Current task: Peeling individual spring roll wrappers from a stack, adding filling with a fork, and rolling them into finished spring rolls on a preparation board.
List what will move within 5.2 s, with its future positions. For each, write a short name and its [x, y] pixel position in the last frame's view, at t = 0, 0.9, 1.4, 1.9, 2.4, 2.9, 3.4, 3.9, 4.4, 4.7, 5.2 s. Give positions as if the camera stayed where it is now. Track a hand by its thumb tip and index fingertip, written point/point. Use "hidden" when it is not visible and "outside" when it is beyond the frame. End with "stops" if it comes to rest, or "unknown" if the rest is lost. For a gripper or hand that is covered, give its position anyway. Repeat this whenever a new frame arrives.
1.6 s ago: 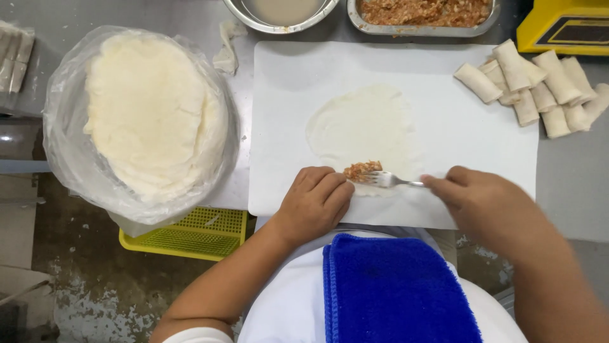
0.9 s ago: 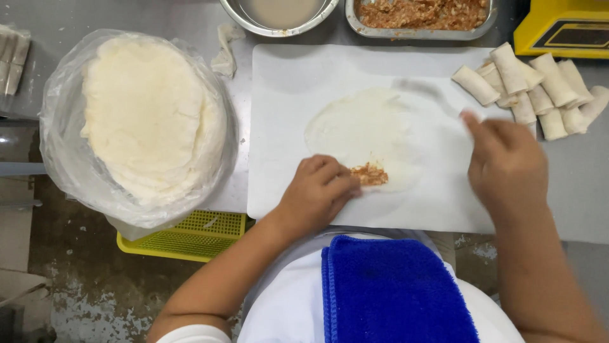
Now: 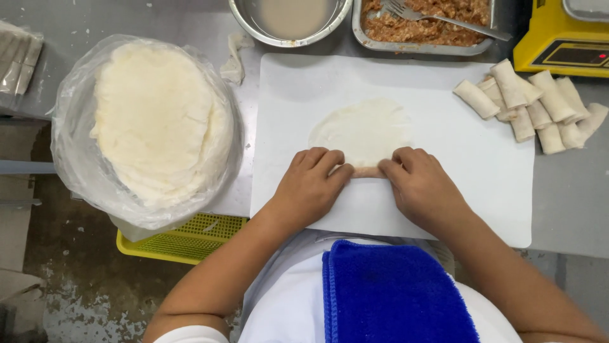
wrapper with filling (spring roll): [364, 141] [375, 134] [372, 130] [374, 128] [373, 123] [369, 129] [365, 145] [363, 151] [359, 149] stops
left hand: [346, 172]/[346, 168] [350, 163]/[350, 157] [361, 169]/[364, 165] [365, 155]/[362, 149] [362, 145]/[362, 136] [364, 155]/[362, 145] [356, 167]/[356, 159] [354, 172]/[355, 161] [351, 172]/[355, 167] [341, 170]/[352, 164] [345, 169]/[352, 162]
right hand: [390, 172]/[386, 163] [375, 170]/[360, 157] [387, 173]/[377, 162] [376, 158]/[378, 151] [399, 109]/[402, 106] [393, 108]/[397, 107] [377, 122]/[376, 117] [378, 132]/[382, 100] [379, 119]/[376, 91] [358, 23]/[324, 2] [423, 100]/[369, 117]

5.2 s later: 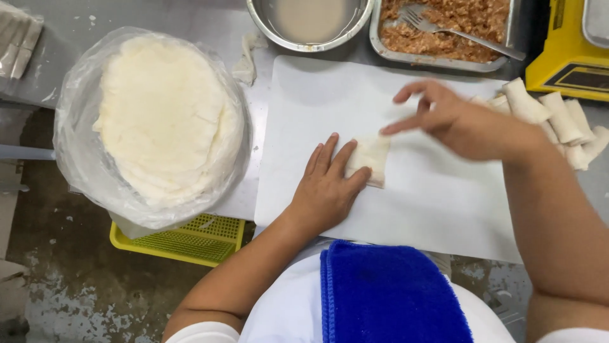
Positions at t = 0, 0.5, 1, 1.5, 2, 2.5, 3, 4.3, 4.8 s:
wrapper with filling (spring roll): [369, 162] [370, 169] [371, 171] [370, 164] [374, 155] [371, 150] [378, 151] [450, 166] [492, 99]
left hand: [355, 180]/[363, 174] [358, 179]/[364, 171] [356, 182]/[365, 173] [360, 185]/[360, 172] [361, 162]/[359, 159] [359, 144]/[356, 144] [370, 150]/[365, 144] [386, 190]/[396, 177] [191, 163]/[158, 133]
right hand: [439, 118]/[384, 130] [391, 146]/[339, 138] [378, 162]/[338, 141] [383, 185]/[376, 178] [377, 169]/[377, 165] [383, 149]/[383, 151] [386, 146]/[387, 149] [471, 178]/[470, 161] [468, 143]/[480, 119]

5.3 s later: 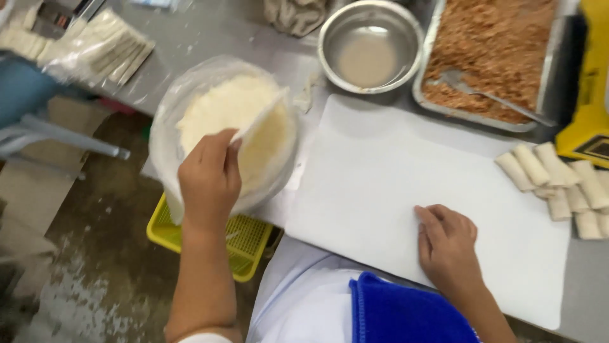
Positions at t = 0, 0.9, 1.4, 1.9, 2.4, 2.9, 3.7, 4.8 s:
plain round spring roll wrapper: [261, 129] [450, 237] [448, 260] [430, 224] [431, 214] [435, 213] stops
left hand: [236, 144]/[239, 137] [409, 248]/[400, 191] [431, 258]/[430, 242] [386, 229]/[399, 211] [391, 224]/[399, 208] [390, 227]/[396, 214] [384, 232]/[392, 217] [384, 233]/[394, 220]
right hand: [425, 229]/[418, 210] [413, 239]/[431, 208] [476, 253]/[470, 230] [400, 251]/[412, 217] [390, 248]/[394, 215] [388, 249]/[396, 217] stops

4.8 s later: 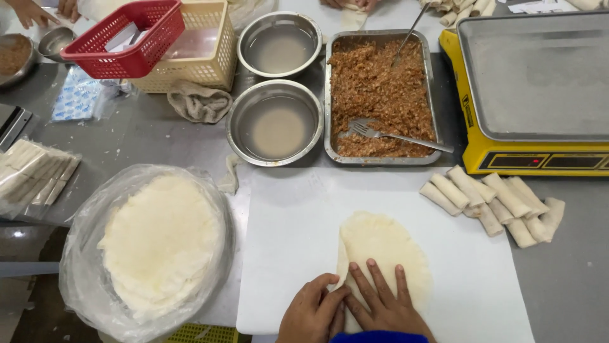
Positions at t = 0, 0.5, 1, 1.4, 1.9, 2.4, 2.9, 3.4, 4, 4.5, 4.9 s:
right hand: [344, 321]/[341, 283] [350, 317]/[345, 285] [354, 313]/[343, 286] [353, 318]/[344, 290] [356, 313]/[345, 290] [352, 314]/[343, 289] [349, 309]/[343, 288] [347, 312]/[340, 287] [407, 298]/[417, 263] [552, 302]/[517, 282] [376, 315]/[382, 264]

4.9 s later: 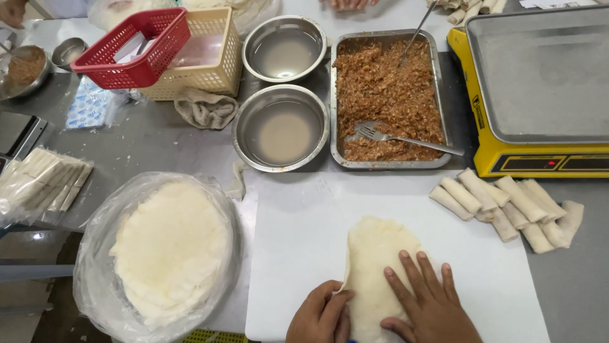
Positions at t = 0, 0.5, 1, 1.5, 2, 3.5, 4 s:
right hand: [385, 324]/[390, 273] [381, 318]/[387, 270] [386, 313]/[394, 269] [365, 314]/[366, 270] [359, 341]/[349, 293] [357, 330]/[359, 309] [358, 326]/[361, 310]

